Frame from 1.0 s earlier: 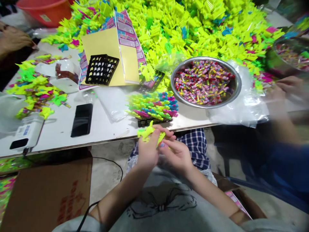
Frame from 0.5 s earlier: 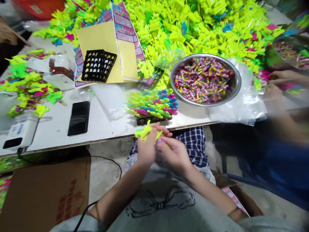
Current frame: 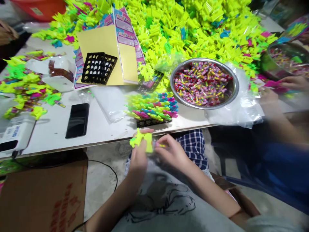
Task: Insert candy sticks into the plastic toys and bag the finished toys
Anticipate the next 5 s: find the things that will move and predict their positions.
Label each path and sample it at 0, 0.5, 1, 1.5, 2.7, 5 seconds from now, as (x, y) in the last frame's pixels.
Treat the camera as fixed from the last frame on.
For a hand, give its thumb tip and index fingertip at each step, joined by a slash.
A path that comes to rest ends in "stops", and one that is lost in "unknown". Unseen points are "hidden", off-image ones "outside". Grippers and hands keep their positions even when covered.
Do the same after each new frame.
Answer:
yellow plastic toy: (142, 140) (168, 129) (148, 127) (148, 127) hidden hidden
black rack filled with colorful toys: (152, 109) (152, 109) (159, 112) (159, 112) (154, 111) (154, 109)
wrapped candy stick: (160, 146) (171, 137) hidden hidden hidden hidden
left hand: (144, 139)/(148, 132) (142, 136)/(137, 126) (150, 145)/(152, 135) (150, 145)/(152, 136) (145, 142)/(147, 132) (167, 153)/(174, 151)
right hand: (156, 148)/(156, 144) (166, 139)/(166, 139) (164, 130)/(162, 131) (162, 128)/(161, 129) (165, 128)/(161, 126) (193, 22)/(187, 26)

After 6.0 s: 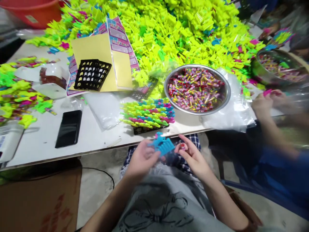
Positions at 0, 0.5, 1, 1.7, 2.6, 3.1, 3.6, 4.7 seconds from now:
blue plastic toy: (163, 144) (158, 148) (149, 152) (150, 153) (146, 150) (131, 151) (148, 138) (152, 138)
black rack filled with colorful toys: (149, 115) (149, 115) (149, 115) (149, 115) (149, 115) (149, 115) (149, 115) (155, 121)
wrapped candy stick: (183, 147) (172, 156) (158, 157) (158, 159) (159, 159) (150, 154) (154, 142) hidden
left hand: (163, 151)/(155, 146) (149, 145)/(151, 134) (149, 141)/(155, 136) (152, 141)/(156, 144) (155, 145)/(158, 148) (138, 145)/(143, 145) (142, 147)/(140, 136) (150, 156)/(154, 149)
right hand: (180, 150)/(179, 137) (162, 155)/(163, 154) (158, 165)/(159, 159) (157, 162)/(153, 155) (159, 161)/(153, 156) (146, 160)/(146, 150) (153, 144)/(150, 144) (154, 142)/(153, 144)

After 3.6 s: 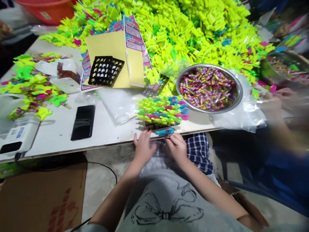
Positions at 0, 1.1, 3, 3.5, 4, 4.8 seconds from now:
blue plastic toy: (165, 132) (166, 133) (159, 127) stops
green plastic toy: hidden hidden hidden hidden (163, 106) (165, 142)
black rack filled with colorful toys: (162, 112) (167, 117) (164, 115) stops
wrapped candy stick: hidden hidden hidden hidden (182, 91) (186, 149)
left hand: (154, 142)/(152, 131) (161, 151)/(164, 145) (144, 136)/(143, 135) (116, 147)/(114, 149) (146, 164)/(147, 146) (166, 142)/(162, 142)
right hand: (167, 139)/(164, 139) (166, 137)/(164, 140) (196, 67)/(195, 70) (166, 52)/(170, 53) (168, 90)/(166, 90) (178, 152)/(176, 148)

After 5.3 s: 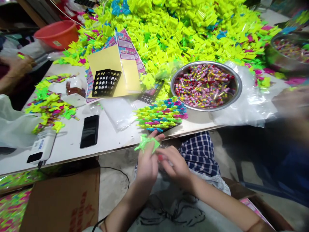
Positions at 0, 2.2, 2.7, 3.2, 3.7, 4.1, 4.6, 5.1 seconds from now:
green plastic toy: (149, 143) (142, 156) (153, 146) (158, 144) (155, 145) (156, 144) (157, 140) (156, 146)
wrapped candy stick: (161, 158) hidden (162, 156) (164, 155) (166, 153) (166, 153) (167, 153) (161, 160)
left hand: (154, 140)/(155, 132) (148, 153)/(150, 139) (153, 137)/(161, 137) (160, 135)/(165, 138) (162, 140)/(166, 142) (153, 142)/(163, 138) (159, 143)/(159, 142) (150, 148)/(151, 140)

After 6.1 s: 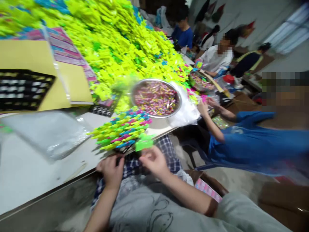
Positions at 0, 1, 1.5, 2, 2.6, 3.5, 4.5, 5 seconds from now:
green plastic toy: (144, 142) (125, 156) (121, 164) (119, 160) (120, 151) hidden hidden hidden
black rack filled with colorful toys: (121, 131) (121, 133) (121, 132) (114, 131) (118, 132) (120, 135) (116, 133) (111, 137)
right hand: (139, 160)/(143, 155) (126, 165)/(125, 165) (122, 162)/(119, 160) (120, 160)/(119, 158) (121, 159)/(118, 156) (149, 142)/(145, 138) (138, 137)/(134, 137) (152, 150)/(148, 148)

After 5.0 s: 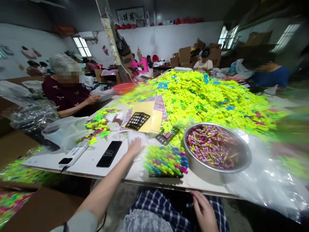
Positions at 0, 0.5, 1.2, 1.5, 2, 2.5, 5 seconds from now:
black rack filled with colorful toys: (166, 162) (166, 162) (166, 162) (166, 162) (166, 162) (166, 162) (158, 162)
clear plastic bag: (137, 143) (134, 145) (159, 141) (207, 228) (190, 226) (203, 218) (234, 110)
left hand: (144, 145)/(142, 139) (139, 129)/(141, 131) (163, 173)/(176, 176) outside outside/(188, 206) outside (163, 190)/(158, 186)
right hand: (195, 199)/(191, 193) (195, 206)/(190, 199) (190, 198)/(179, 188) unknown

